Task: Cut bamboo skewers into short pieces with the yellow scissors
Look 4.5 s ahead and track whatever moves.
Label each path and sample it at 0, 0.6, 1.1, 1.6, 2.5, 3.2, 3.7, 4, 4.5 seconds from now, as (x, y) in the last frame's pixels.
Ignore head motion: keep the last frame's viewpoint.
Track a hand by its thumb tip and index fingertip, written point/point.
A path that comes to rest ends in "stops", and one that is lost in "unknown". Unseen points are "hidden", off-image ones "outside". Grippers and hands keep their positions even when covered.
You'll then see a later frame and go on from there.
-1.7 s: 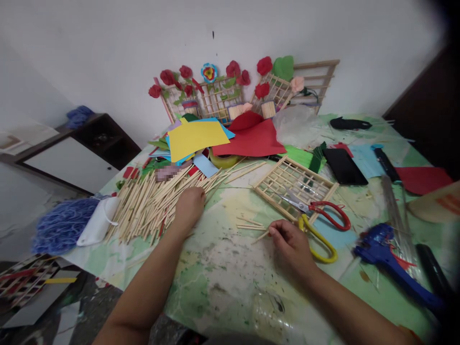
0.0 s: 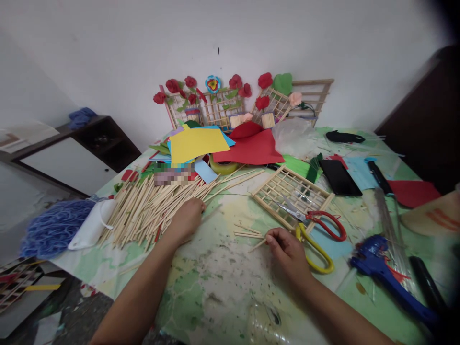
short bamboo piece: (258, 245) (258, 246) (258, 245) (264, 241) (259, 244) (258, 246) (259, 246) (265, 248) (271, 245)
darker thin bamboo skewer: (205, 204) (216, 230) (232, 229) (246, 247) (153, 263) stops
pale bamboo skewer: hidden hidden hidden hidden hidden hidden (237, 155) (252, 221) (269, 232)
left hand: (203, 207)/(203, 212) (222, 229)/(219, 229) (240, 221)/(239, 223) (263, 232)/(261, 234) (212, 198)/(210, 202) unknown
right hand: (267, 237)/(267, 243) (268, 237)/(266, 243) (269, 235)/(268, 241) (271, 234)/(268, 236) (269, 236)/(266, 239) (269, 236)/(265, 240) (270, 237)/(267, 242) (276, 230)/(275, 241) (276, 223)/(277, 235)

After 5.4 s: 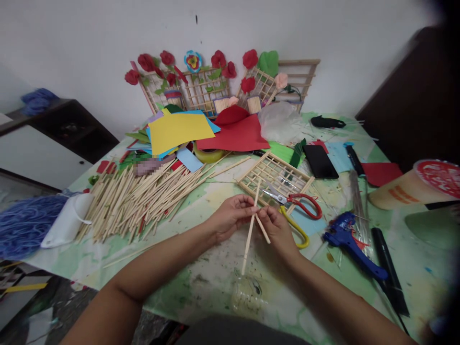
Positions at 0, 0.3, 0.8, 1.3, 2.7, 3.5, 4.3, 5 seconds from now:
short bamboo piece: (262, 228) (251, 217) (247, 212) (247, 212) (251, 209) (246, 211) (244, 218) (233, 200)
pale bamboo skewer: (252, 226) (246, 213) (236, 190) (243, 190) (247, 188) (241, 185) (248, 184) (226, 170)
left hand: (259, 209)/(252, 204) (251, 198)/(245, 192) (241, 188)/(233, 179) (247, 192)/(244, 188) (252, 200)/(252, 201) (249, 195)/(249, 202) (251, 199)/(253, 203) (236, 184)/(236, 188)
right hand: (257, 211)/(260, 223) (249, 218)/(248, 227) (245, 224)/(250, 231) (246, 223)/(252, 233) (249, 220)/(251, 230) (247, 221)/(242, 223) (247, 229)/(244, 228) (302, 212)/(293, 204)

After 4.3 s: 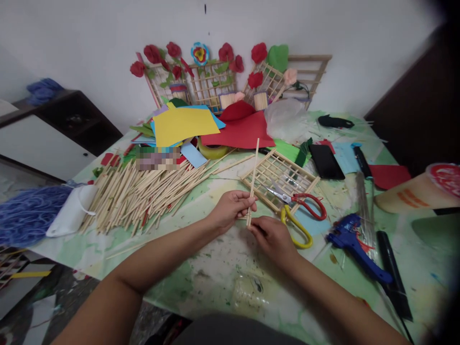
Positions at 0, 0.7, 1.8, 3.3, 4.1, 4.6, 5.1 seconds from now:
scissors with yellow and red handles: (289, 202) (290, 204) (280, 208) (274, 217) stops
short bamboo piece: (249, 216) (238, 199) (237, 203) hidden hidden hidden (263, 222)
pale bamboo skewer: (253, 182) (232, 167) (242, 177) (255, 193) stops
left hand: (257, 198)/(257, 201) (242, 181)/(242, 185) (246, 190)/(243, 195) (255, 209)/(254, 209) (250, 203)/(251, 208) (249, 201)/(249, 210) (249, 202)/(246, 212)
right hand: (251, 228)/(247, 226) (306, 212)/(298, 204) (269, 222)/(274, 202) (261, 230)/(264, 209) (260, 225)/(265, 208) (260, 226)/(265, 207) (262, 225)/(266, 216)

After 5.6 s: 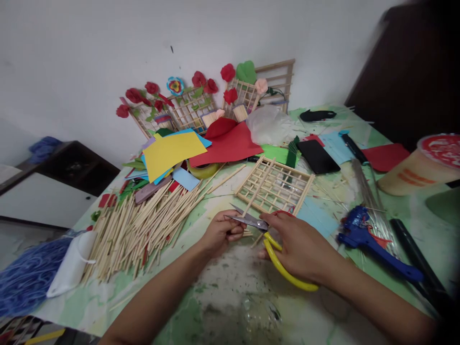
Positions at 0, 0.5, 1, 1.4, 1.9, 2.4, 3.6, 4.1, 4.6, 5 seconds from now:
scissors with yellow and red handles: (268, 232) (268, 233) (269, 234) (269, 234) (269, 232) (289, 200) (281, 201) stops
pale bamboo skewer: (249, 205) (247, 206) (248, 205) (248, 206) (247, 204) (239, 194) (258, 222) (262, 248) (262, 262) (260, 248)
short bamboo piece: hidden hidden hidden hidden hidden hidden (238, 219) (255, 241) (253, 249) (249, 231)
left hand: (245, 222)/(240, 225) (242, 229)/(240, 230) (242, 225)/(241, 231) (243, 224)/(242, 231) (243, 222)/(241, 228) (235, 205)/(240, 208) (247, 217)/(253, 222) (253, 223)/(256, 221) (253, 224)/(254, 223) (244, 215)/(249, 209)
right hand: (260, 252)/(259, 221) (259, 258)/(257, 222) (261, 257)/(259, 226) (260, 252)/(258, 225) (261, 251)/(259, 221) (288, 210)/(287, 186) (270, 232)/(265, 236) (255, 240)/(259, 257) (248, 243)/(253, 256) (249, 241)/(251, 256)

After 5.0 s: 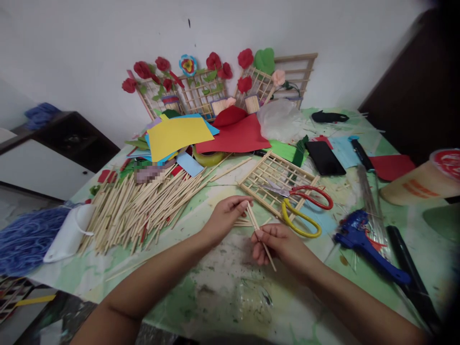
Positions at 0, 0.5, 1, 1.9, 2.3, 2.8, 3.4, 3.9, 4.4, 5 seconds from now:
scissors with yellow and red handles: (288, 196) (288, 196) (288, 196) (287, 196) (289, 197) (298, 193) (285, 215) (280, 220) (278, 221) (272, 223)
pale bamboo skewer: (262, 238) (276, 251) (247, 210) (243, 206) (240, 204) (239, 203) (244, 204) (249, 207) (249, 206) (244, 206)
short bamboo piece: (253, 220) (251, 223) (249, 226) (245, 219) (241, 215) (237, 208) (241, 218) (243, 223) (241, 216) (238, 208)
left hand: (249, 204)/(253, 199) (263, 233)/(276, 229) (254, 212)/(254, 209) (252, 207)/(250, 208) (249, 203)/(246, 204) (247, 202)/(246, 201) (252, 210)/(253, 209) (258, 216)/(257, 225) (255, 215)/(255, 226) (250, 207)/(246, 214)
right hand: (253, 230)/(252, 244) (259, 230)/(257, 245) (253, 239)/(264, 233) (284, 219)/(282, 205) (304, 211)/(295, 193) (299, 205)/(302, 184) (280, 231)/(278, 206) (273, 239)/(269, 212) (271, 235)/(270, 222) (263, 233)/(265, 222)

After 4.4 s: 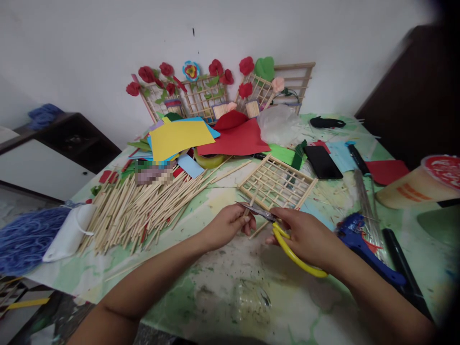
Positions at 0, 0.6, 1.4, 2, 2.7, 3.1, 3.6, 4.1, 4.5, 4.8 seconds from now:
scissors with yellow and red handles: (277, 222) (271, 223) (270, 223) (270, 222) (270, 225) (270, 222) (295, 195) (288, 196) stops
pale bamboo skewer: (249, 207) (244, 207) (244, 209) (244, 210) (245, 210) (246, 207) (245, 200) (259, 222) (257, 223) (258, 217)
short bamboo piece: (241, 217) (238, 209) (236, 213) (235, 214) (236, 212) (237, 209) (236, 203) (240, 207) (243, 210) (246, 213)
left hand: (254, 216)/(254, 227) (250, 208)/(246, 215) (246, 212)/(247, 220) (247, 211)/(248, 222) (249, 210)/(246, 226) (251, 209)/(250, 218) (246, 201)/(248, 209) (251, 228)/(255, 225) (249, 229)/(252, 227) (257, 216)/(257, 226)
right hand: (270, 236)/(269, 224) (262, 234)/(264, 223) (261, 239)/(261, 215) (262, 239)/(260, 211) (261, 237)/(263, 222) (262, 239)/(262, 214) (292, 207)/(296, 182) (269, 223)/(263, 219) (267, 226)/(268, 232) (262, 220)/(259, 230)

